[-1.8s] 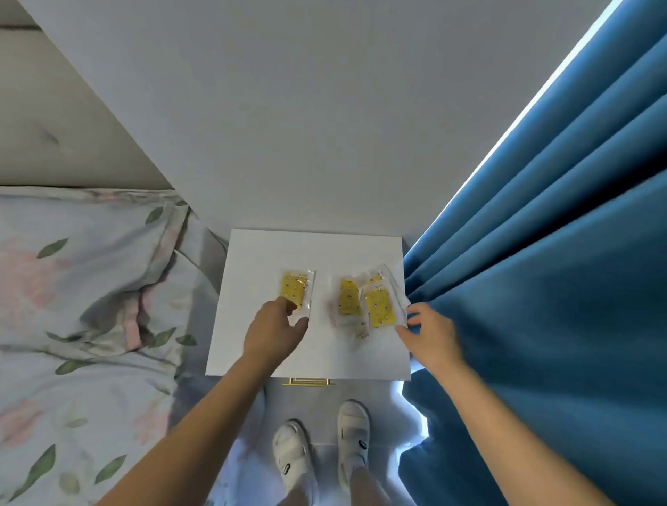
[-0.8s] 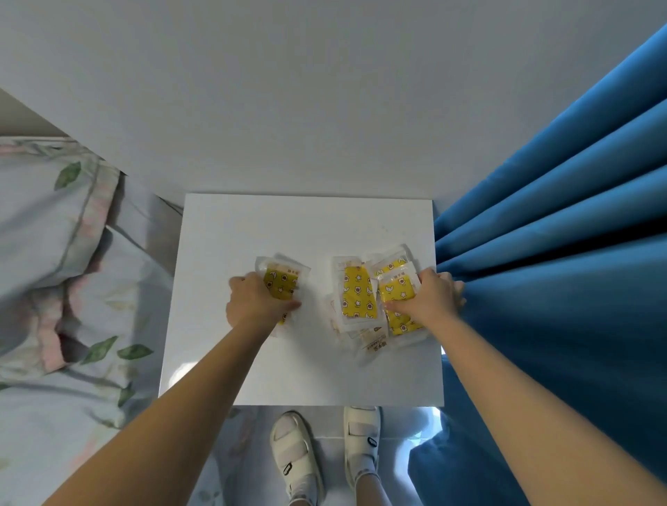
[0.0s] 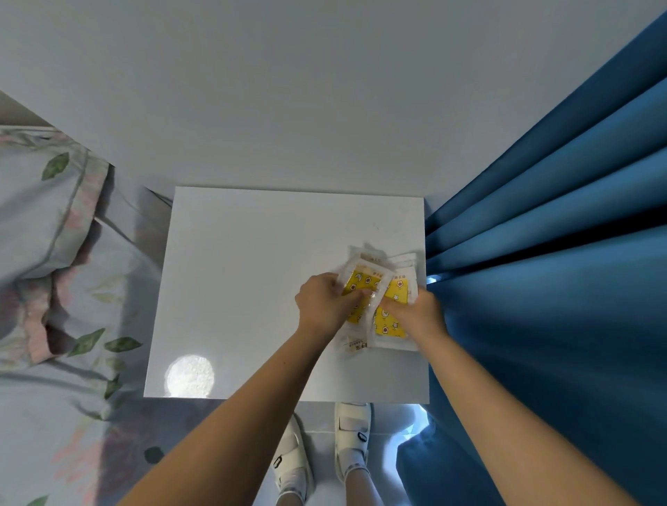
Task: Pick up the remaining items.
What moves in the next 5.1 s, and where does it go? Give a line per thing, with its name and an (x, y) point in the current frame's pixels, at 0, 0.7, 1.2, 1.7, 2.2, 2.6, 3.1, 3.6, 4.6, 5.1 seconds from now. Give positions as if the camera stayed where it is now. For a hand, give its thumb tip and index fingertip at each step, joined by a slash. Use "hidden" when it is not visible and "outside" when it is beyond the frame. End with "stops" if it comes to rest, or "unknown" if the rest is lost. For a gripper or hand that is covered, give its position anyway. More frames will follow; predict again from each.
yellow patterned sachets in clear wrappers: (362, 291) (244, 373) hidden hidden hidden hidden hidden hidden hidden hidden
yellow patterned sachets in clear wrappers: (394, 307) (376, 329) hidden hidden hidden hidden hidden hidden hidden hidden
left hand: (369, 285)/(351, 295) (243, 358)/(248, 344) unknown
right hand: (376, 293)/(387, 291) (354, 326)/(361, 321) unknown

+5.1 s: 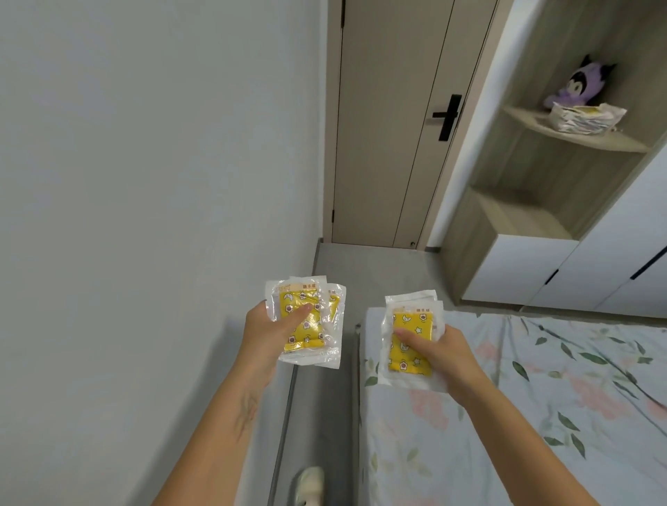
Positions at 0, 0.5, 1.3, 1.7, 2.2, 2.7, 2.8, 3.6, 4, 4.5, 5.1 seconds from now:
yellow patterned sachets in clear wrappers: (304, 320) (327, 192) (382, 116) (437, 94) (508, 78) (570, 82) (573, 85) (580, 92) stops
yellow patterned sachets in clear wrappers: (412, 341) (384, 181) (415, 118) (463, 101) (525, 91) (605, 85) (611, 84) (610, 96) (608, 95) (606, 94) (604, 90)
left hand: (311, 306)/(302, 298) (329, 189)/(327, 186) (385, 118)/(384, 118) (441, 102)/(441, 101) (515, 93)/(517, 93) (572, 94)/(572, 95) (574, 96)/(574, 97) (581, 103)/(578, 105) (581, 103)/(579, 104) (582, 104)/(579, 105) (583, 101)/(582, 101)
right hand: (397, 331)/(401, 329) (378, 191)/(381, 192) (413, 131)/(414, 132) (463, 113)/(464, 115) (527, 103)/(530, 104) (607, 88)/(611, 98) (611, 90)/(616, 96) (606, 106)/(616, 106) (601, 107)/(610, 109) (601, 105)/(608, 107) (609, 104)/(609, 107)

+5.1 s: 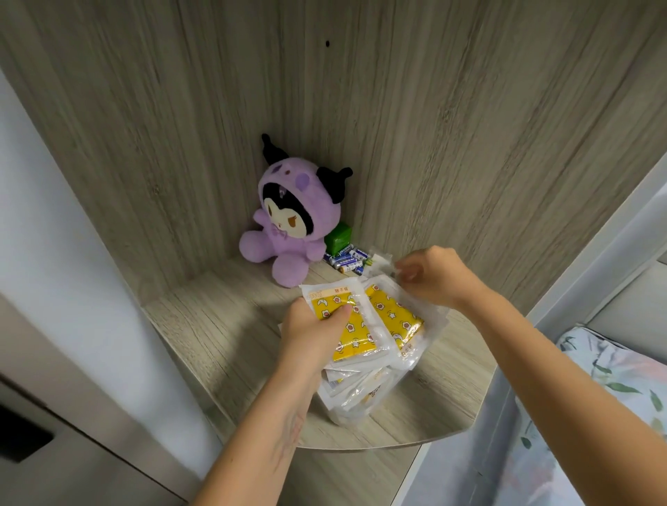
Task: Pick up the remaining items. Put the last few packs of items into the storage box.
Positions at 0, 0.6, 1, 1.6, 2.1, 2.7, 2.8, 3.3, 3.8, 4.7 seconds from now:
yellow patterned sachets in clear wrappers: (347, 326) (350, 320) (357, 306) (336, 345) (337, 346) (363, 362) (363, 362) hidden hidden hidden
yellow patterned sachets in clear wrappers: (384, 266) (402, 284) (402, 284) (402, 284) (402, 284) (402, 284) (402, 284) hidden hidden hidden
left hand: (351, 304)/(347, 300) (344, 305)/(346, 296) (323, 278)/(329, 281) (323, 386)/(291, 318) (331, 372)/(297, 311) (365, 331)/(355, 325) (397, 354)/(385, 347) unknown
right hand: (399, 275)/(398, 274) (376, 291)/(372, 276) (349, 300)/(347, 282) (329, 331)/(329, 289) (337, 326)/(329, 305) (455, 344)/(454, 334) (498, 379)/(498, 364) unknown

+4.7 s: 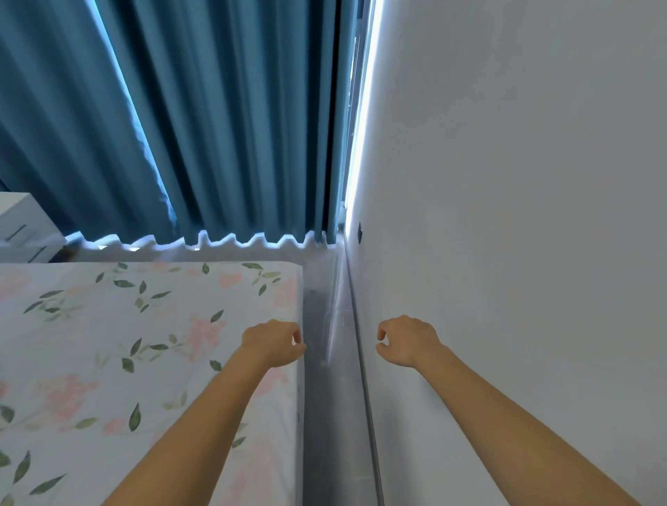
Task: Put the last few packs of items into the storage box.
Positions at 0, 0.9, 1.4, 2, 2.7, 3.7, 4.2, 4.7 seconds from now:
left hand: (306, 340)/(297, 337) (282, 146)/(279, 149) (213, 125)/(210, 130) (109, 122)/(106, 130) outside outside outside outside
right hand: (381, 341)/(380, 339) (321, 149)/(323, 152) (250, 116)/(250, 119) (134, 115)/(134, 122) outside outside outside outside

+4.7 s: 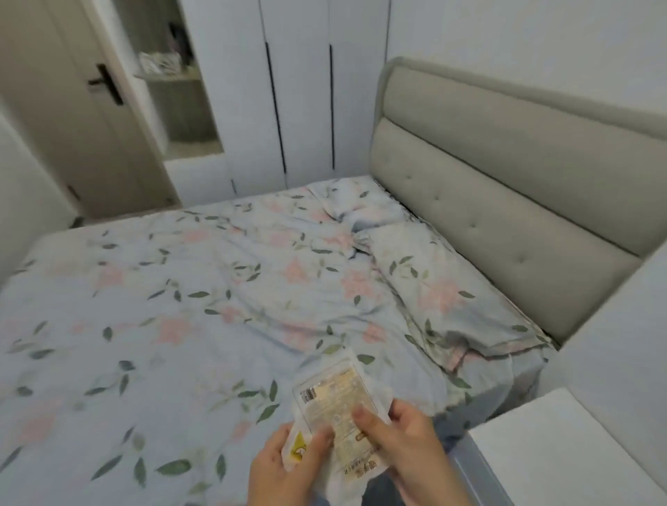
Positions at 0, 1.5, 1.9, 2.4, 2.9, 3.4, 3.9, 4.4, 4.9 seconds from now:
sachets with beige printed backs: (340, 419) hidden outside outside outside outside outside (64, 43) (115, 39)

